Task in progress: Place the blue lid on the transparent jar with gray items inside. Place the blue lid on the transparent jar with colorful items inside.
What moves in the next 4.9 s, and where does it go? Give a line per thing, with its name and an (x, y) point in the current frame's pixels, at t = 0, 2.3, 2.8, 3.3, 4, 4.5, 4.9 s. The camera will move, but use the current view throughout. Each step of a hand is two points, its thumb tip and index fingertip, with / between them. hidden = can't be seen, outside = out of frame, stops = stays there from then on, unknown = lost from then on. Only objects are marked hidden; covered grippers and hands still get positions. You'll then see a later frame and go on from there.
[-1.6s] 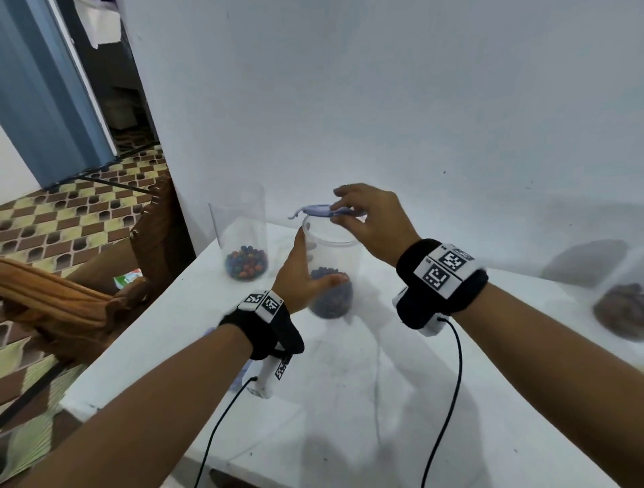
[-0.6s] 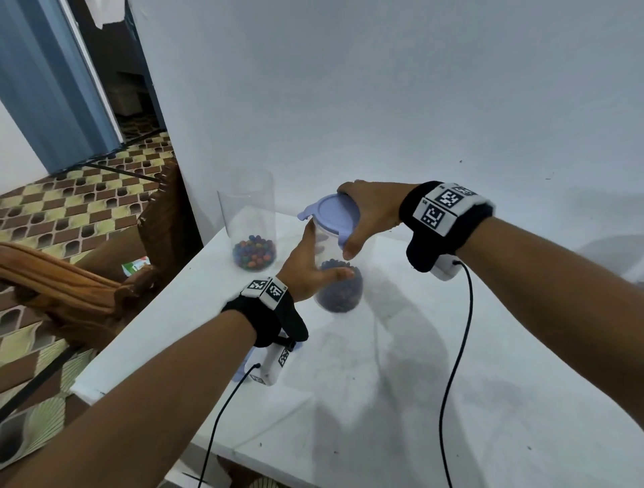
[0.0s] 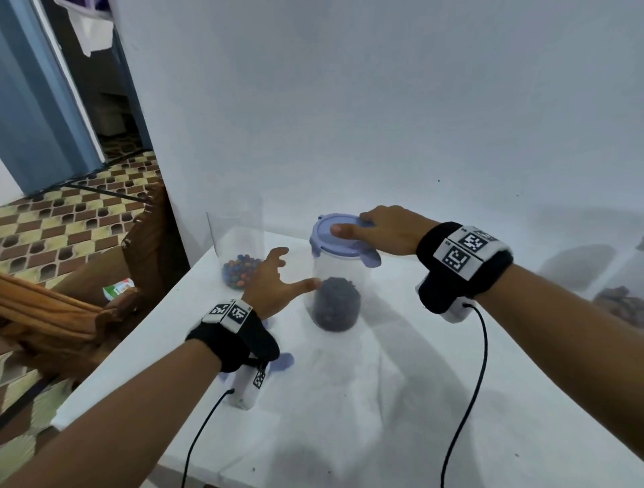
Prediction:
clear jar with gray items: (338, 283) hidden hidden (510, 286) stops
blue clip lid: (264, 362) (264, 362) (264, 362) (264, 362) (276, 260) (174, 181) (174, 186)

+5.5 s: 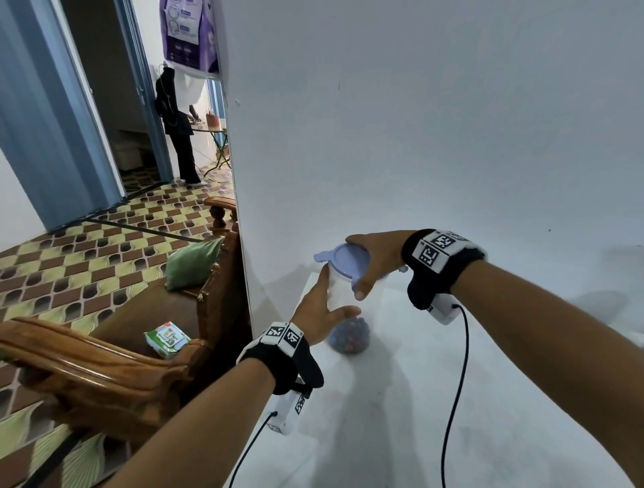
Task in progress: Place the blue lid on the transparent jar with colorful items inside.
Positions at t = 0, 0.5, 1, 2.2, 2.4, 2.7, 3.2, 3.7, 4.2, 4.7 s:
blue clip lid: (351, 262) (351, 259) (372, 271) (370, 272) (371, 271) (369, 271) (365, 272) (370, 272) (373, 271) (375, 272)
clear jar with colorful items: (350, 310) (351, 309) (365, 320) stops
left hand: (366, 306)/(334, 262) (362, 306)/(333, 260) (382, 321)/(354, 275) (376, 320)/(360, 275) stops
right hand: (359, 293)/(349, 262) (343, 292)/(350, 246) (367, 256)/(402, 278) (367, 309)/(372, 267) (363, 301)/(373, 259) (362, 310)/(377, 274) (365, 307)/(371, 265) (359, 305)/(372, 268) (362, 297)/(371, 264) (366, 287)/(370, 250)

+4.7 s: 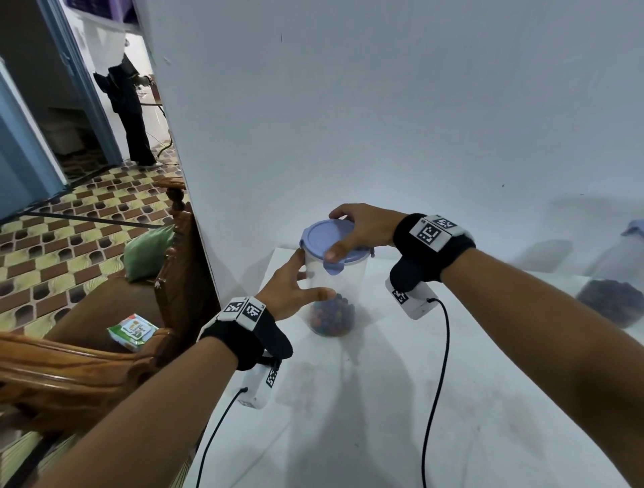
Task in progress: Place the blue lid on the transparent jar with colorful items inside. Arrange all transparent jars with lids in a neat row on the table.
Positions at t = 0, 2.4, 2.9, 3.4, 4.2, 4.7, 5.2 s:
blue clip lid: (637, 227) (637, 227) outside (554, 226) (453, 217) (451, 217) (469, 221)
clear jar with gray items: (622, 280) (622, 280) (630, 279) (539, 268) (445, 258) (442, 257) (456, 263)
blue clip lid: (333, 240) (379, 213) (379, 213) (379, 213) (376, 213) (386, 213) (390, 216)
clear jar with colorful items: (333, 291) (371, 259) (371, 259) (371, 259) (373, 258) (383, 257) (388, 261)
right hand: (322, 256)/(328, 218) (569, 299)/(589, 283) (620, 304)/outside (531, 288)/(557, 265) (443, 277)/(457, 238) (449, 278)/(464, 231) (454, 280)/(467, 250)

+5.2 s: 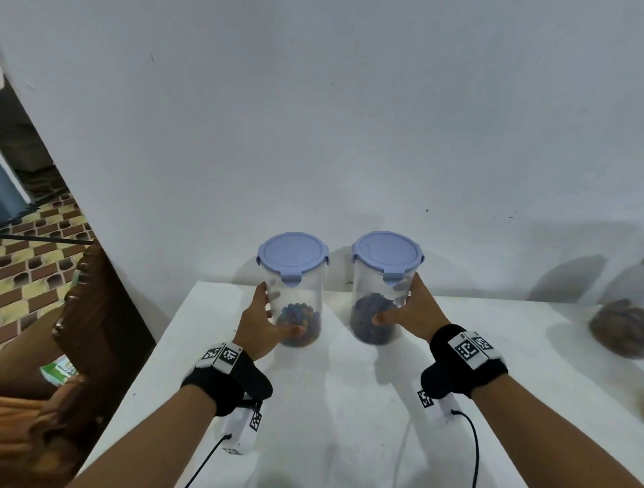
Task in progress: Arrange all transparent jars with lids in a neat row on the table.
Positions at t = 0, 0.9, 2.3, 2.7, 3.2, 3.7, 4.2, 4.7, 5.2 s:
blue clip lid: (293, 253) (313, 245) stops
clear jar with colorful items: (297, 301) (314, 293) (326, 294) stops
green-lidded jar with pale yellow pieces: outside outside outside outside outside (632, 374) (493, 334) (453, 288) (446, 287)
green-lidded jar with brown cubes: outside outside outside outside outside outside (608, 337) (541, 286) (525, 289)
left hand: (307, 331)/(277, 285) (319, 322)/(290, 277) (321, 365)/(310, 355) (557, 432)/(557, 397) outside outside/(592, 346) (545, 383)/(448, 316) (481, 321)/(422, 276) (474, 321)/(417, 276)
right hand: (372, 318)/(392, 282) (373, 316)/(392, 277) (415, 335)/(426, 311) outside outside outside (572, 367)/(568, 318) (526, 317)/(524, 280) (514, 319)/(520, 284)

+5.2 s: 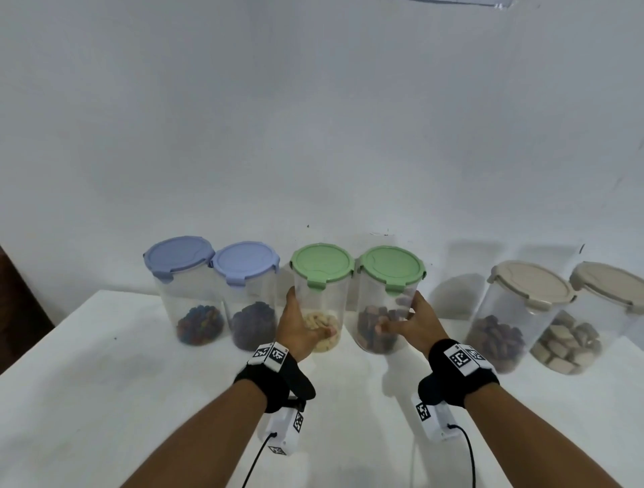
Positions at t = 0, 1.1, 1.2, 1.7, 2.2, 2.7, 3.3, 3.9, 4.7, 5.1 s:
beige-lidded jar with dark brown pieces: (511, 318) (511, 318) (511, 318) (511, 318) (511, 318) (511, 318) (519, 318) (451, 314) (432, 308) (432, 308)
beige-lidded jar with pale cubes: (585, 320) (585, 320) (585, 320) (585, 320) (585, 320) (585, 320) (596, 320) (558, 322) (506, 315) (506, 316)
left hand: (339, 333)/(303, 289) (327, 337)/(292, 293) (327, 337)/(292, 293) (326, 336)/(290, 292) (326, 338)/(294, 306) (340, 376)/(331, 369) (554, 332)/(517, 331) (466, 351)/(424, 300) (444, 347)/(403, 295) (443, 347)/(401, 295)
right hand: (380, 331)/(395, 298) (372, 334)/(387, 296) (370, 336)/(385, 297) (371, 336)/(385, 299) (367, 337)/(389, 303) (419, 368)/(431, 352) (610, 365)/(613, 309) (551, 356)/(545, 313) (496, 345)/(509, 307) (500, 351)/(505, 307)

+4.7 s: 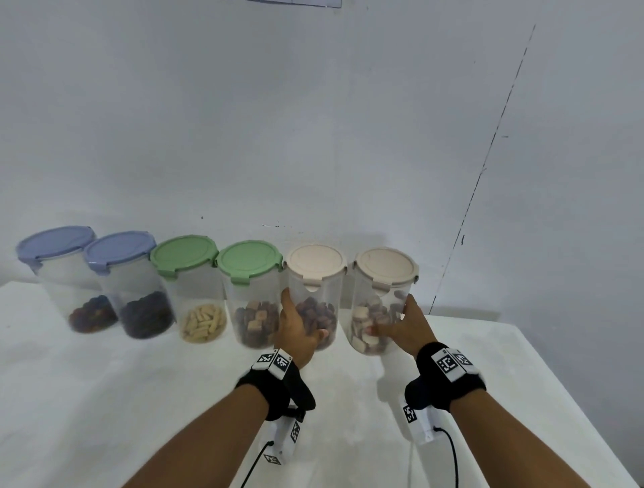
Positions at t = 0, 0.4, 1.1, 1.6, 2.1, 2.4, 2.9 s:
left hand: (324, 334)/(289, 284) (324, 333)/(286, 284) (322, 343)/(288, 295) (261, 332)/(226, 304) (283, 336)/(265, 329) (338, 328)/(288, 290) (323, 321)/(288, 291)

